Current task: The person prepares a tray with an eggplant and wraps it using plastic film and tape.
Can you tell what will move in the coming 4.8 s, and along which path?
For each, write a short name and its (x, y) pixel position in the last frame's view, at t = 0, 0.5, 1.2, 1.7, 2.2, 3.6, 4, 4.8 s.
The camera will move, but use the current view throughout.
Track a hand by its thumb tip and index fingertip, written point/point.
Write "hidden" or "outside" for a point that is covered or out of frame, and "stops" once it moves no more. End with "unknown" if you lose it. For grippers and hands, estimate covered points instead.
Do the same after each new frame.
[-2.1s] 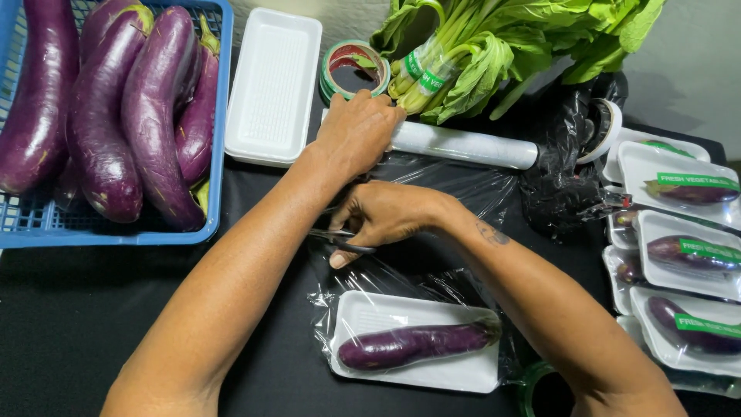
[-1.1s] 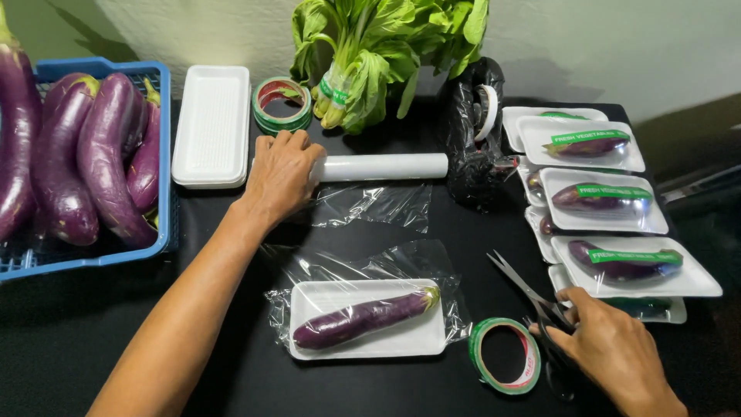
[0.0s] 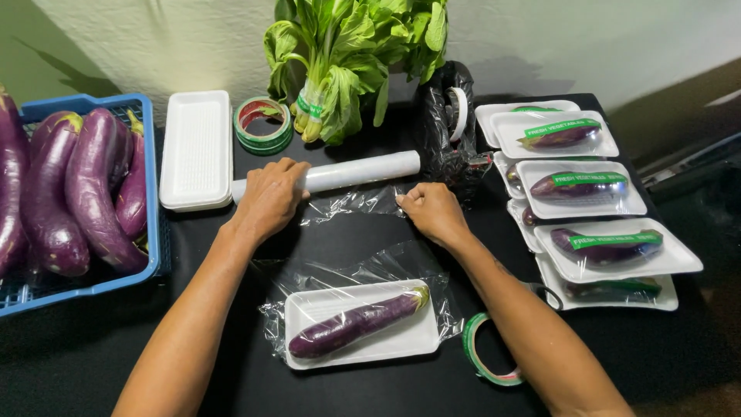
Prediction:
clear plastic film sheet: (357, 301) (357, 301) (357, 301) (357, 301) (356, 287) (382, 387) (375, 379) (375, 363)
left hand: (306, 195)/(308, 169) (302, 188)/(304, 163) (271, 281)/(271, 250) (261, 293)/(261, 264) (261, 255)/(262, 222) outside outside (269, 297)/(269, 287)
right hand: (402, 200)/(406, 204) (412, 198)/(423, 211) (495, 336)/(497, 309) (478, 364)/(490, 349) (406, 237)/(410, 241) outside (501, 414)/(493, 400) (431, 263)/(433, 267)

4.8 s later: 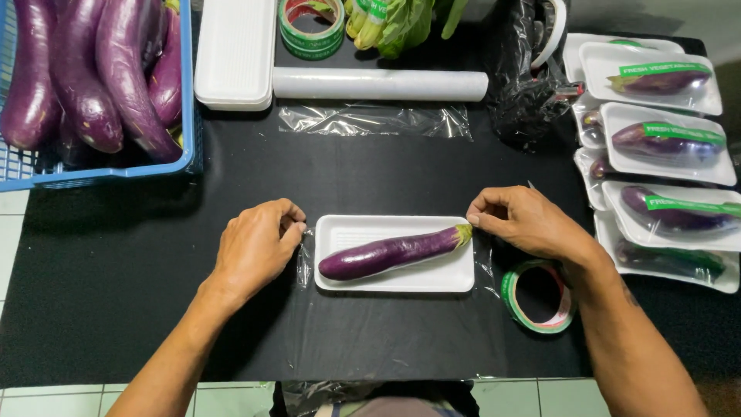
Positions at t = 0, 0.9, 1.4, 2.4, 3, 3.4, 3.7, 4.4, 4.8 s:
white foam tray: (394, 254) (394, 254) (394, 254) (394, 254) (394, 254) (394, 254) (398, 211) (399, 230) (398, 241)
slender purple eggplant: (394, 253) (394, 253) (394, 253) (394, 253) (394, 253) (394, 253) (399, 215) (398, 233) (397, 247)
clear plastic film sheet: (396, 310) (394, 310) (393, 310) (393, 286) (395, 276) (393, 280) (397, 283) (397, 283) (396, 297)
left hand: (298, 230)/(299, 220) (308, 233)/(303, 236) (311, 226)/(303, 231) (306, 191)/(308, 195) (297, 173)/(301, 169) (291, 176)/(288, 172) (335, 220)/(308, 227) (351, 246)/(315, 249) (301, 207)/(288, 184)
right hand: (474, 220)/(474, 225) (474, 219)/(473, 225) (477, 219)/(475, 225) (472, 172)/(469, 174) (473, 162)/(471, 162) (477, 163)/(475, 162) (470, 204)/(472, 211) (468, 219)/(475, 225) (403, 187)/(398, 186)

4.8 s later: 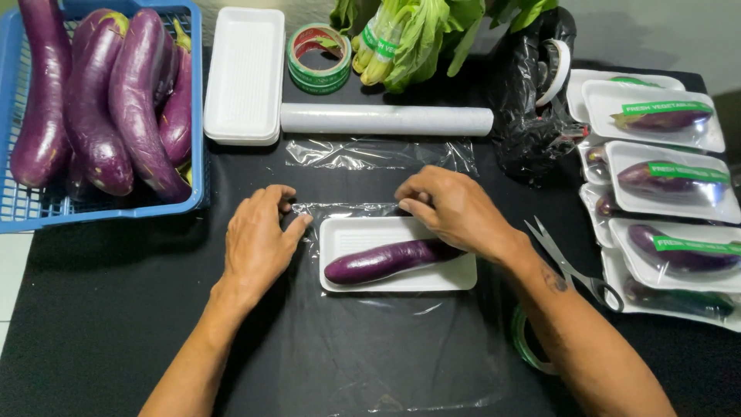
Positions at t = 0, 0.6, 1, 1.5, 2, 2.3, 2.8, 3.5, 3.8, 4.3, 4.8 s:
clear plastic film sheet: (396, 309) (390, 310) (387, 306) (385, 306) (389, 309) (392, 308) (394, 302) (393, 301) (392, 298) stops
left hand: (303, 220)/(291, 197) (296, 217)/(288, 188) (298, 215)/(284, 180) (305, 210)/(294, 179) (310, 204)/(307, 179) (309, 202)/(307, 178) (313, 196)/(309, 171) (334, 194)/(339, 184) (338, 193)/(341, 186) (338, 211)/(343, 193) (327, 214)/(322, 185)
right hand: (403, 202)/(398, 201) (306, 204)/(307, 210) (307, 195)/(313, 203) (316, 186)/(326, 204) (478, 192)/(469, 184) (483, 209)/(482, 208) (462, 210)/(458, 191) (465, 215)/(461, 208) (467, 208)/(463, 205) (461, 207)/(459, 200) (469, 214)/(470, 188)

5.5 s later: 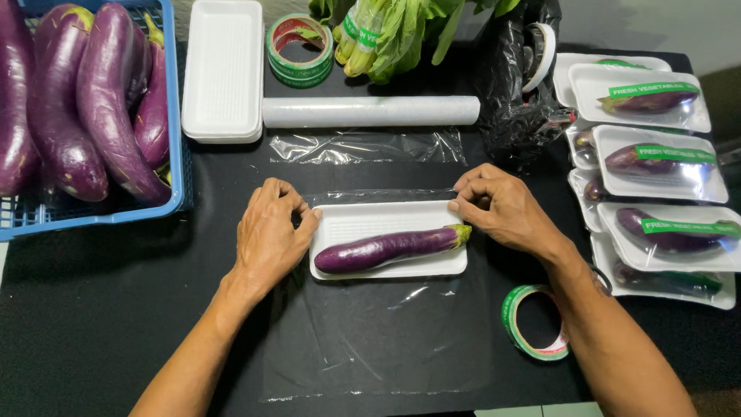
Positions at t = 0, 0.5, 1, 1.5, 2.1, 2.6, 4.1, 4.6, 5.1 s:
white foam tray: (389, 240) (388, 238) (388, 237) (387, 243) (388, 248) (388, 247) (387, 234) (389, 231) (387, 225)
slender purple eggplant: (390, 247) (388, 245) (389, 245) (390, 252) (391, 259) (389, 251) (388, 239) (391, 234) (386, 227)
clear plastic film sheet: (380, 293) (380, 294) (380, 294) (379, 303) (380, 309) (378, 306) (375, 295) (376, 291) (376, 285)
left hand: (316, 215)/(303, 226) (315, 212)/(303, 225) (297, 198)/(302, 184) (293, 209)/(300, 217) (291, 213)/(299, 225) (295, 200)/(304, 200) (361, 204)/(353, 200) (361, 207)/(353, 198) (331, 189)/(326, 192)
right hand: (458, 206)/(460, 210) (458, 203)/(459, 209) (456, 193)/(449, 185) (468, 207)/(461, 215) (470, 221)/(465, 227) (491, 210)/(479, 206) (411, 207)/(412, 203) (444, 199)/(446, 202) (446, 198)/(445, 199)

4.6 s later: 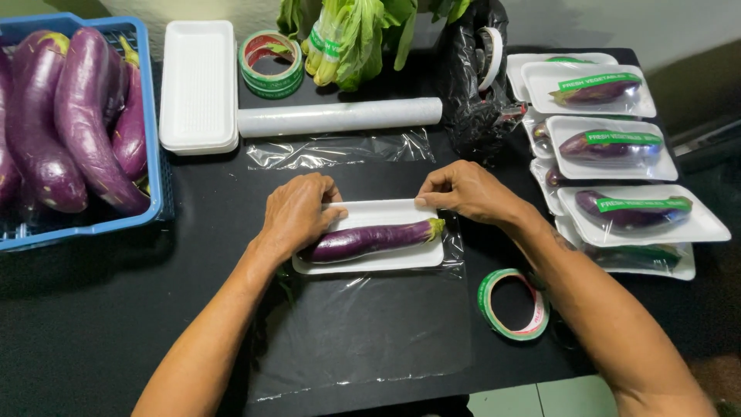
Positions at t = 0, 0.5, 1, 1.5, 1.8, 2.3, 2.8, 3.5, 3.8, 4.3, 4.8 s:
slender purple eggplant: (370, 240) (366, 233) (366, 229) (368, 227) (371, 227) (372, 221) (378, 233) stops
clear plastic film sheet: (361, 297) (361, 291) (361, 293) (362, 292) (362, 290) (371, 292) (371, 292) (380, 299) (378, 234) (374, 228) (372, 227)
left hand: (339, 215)/(331, 207) (309, 200)/(305, 203) (306, 212)/(304, 205) (346, 245)/(334, 209) (342, 251)/(339, 219) (341, 262)/(331, 220) (300, 405)/(297, 377) (290, 368)/(289, 364) (269, 211)/(269, 220) (280, 176)/(281, 181) (277, 177)/(280, 180)
right hand: (418, 202)/(420, 205) (419, 201)/(418, 202) (418, 203)/(418, 201) (421, 203)/(420, 202) (418, 196)/(417, 200) (448, 180)/(441, 174) (502, 367)/(497, 349) (524, 333)/(519, 330) (508, 202)/(506, 206) (472, 169)/(470, 172) (441, 183)/(436, 171)

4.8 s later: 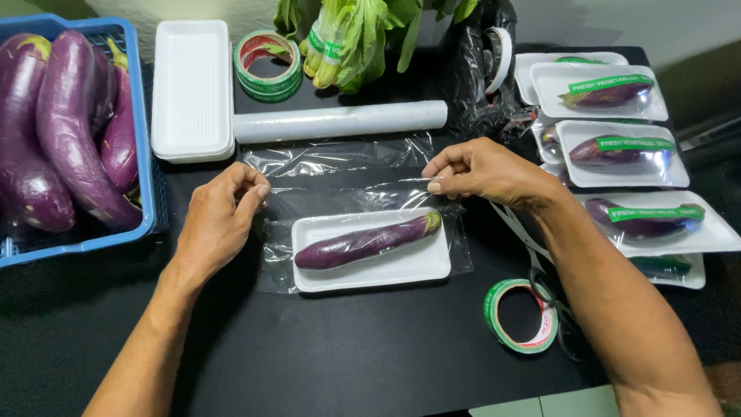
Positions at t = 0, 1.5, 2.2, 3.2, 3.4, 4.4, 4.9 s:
white foam tray: (370, 250) (370, 254) (372, 253) (372, 249) (372, 249) (383, 261) (384, 264)
clear plastic film sheet: (365, 232) (366, 240) (370, 242) (369, 239) (369, 237) (382, 258) (383, 260)
left hand: (261, 185)/(265, 189) (354, 204)/(341, 205) (332, 207)/(317, 210) (332, 203)/(320, 207) (332, 202)/(320, 207) (349, 285)/(334, 288) (347, 283)/(329, 287)
right hand: (433, 191)/(428, 178) (403, 204)/(414, 209) (412, 209)/(419, 208) (410, 199)/(414, 209) (409, 198)/(415, 208) (448, 285)/(440, 275) (450, 277)/(443, 277)

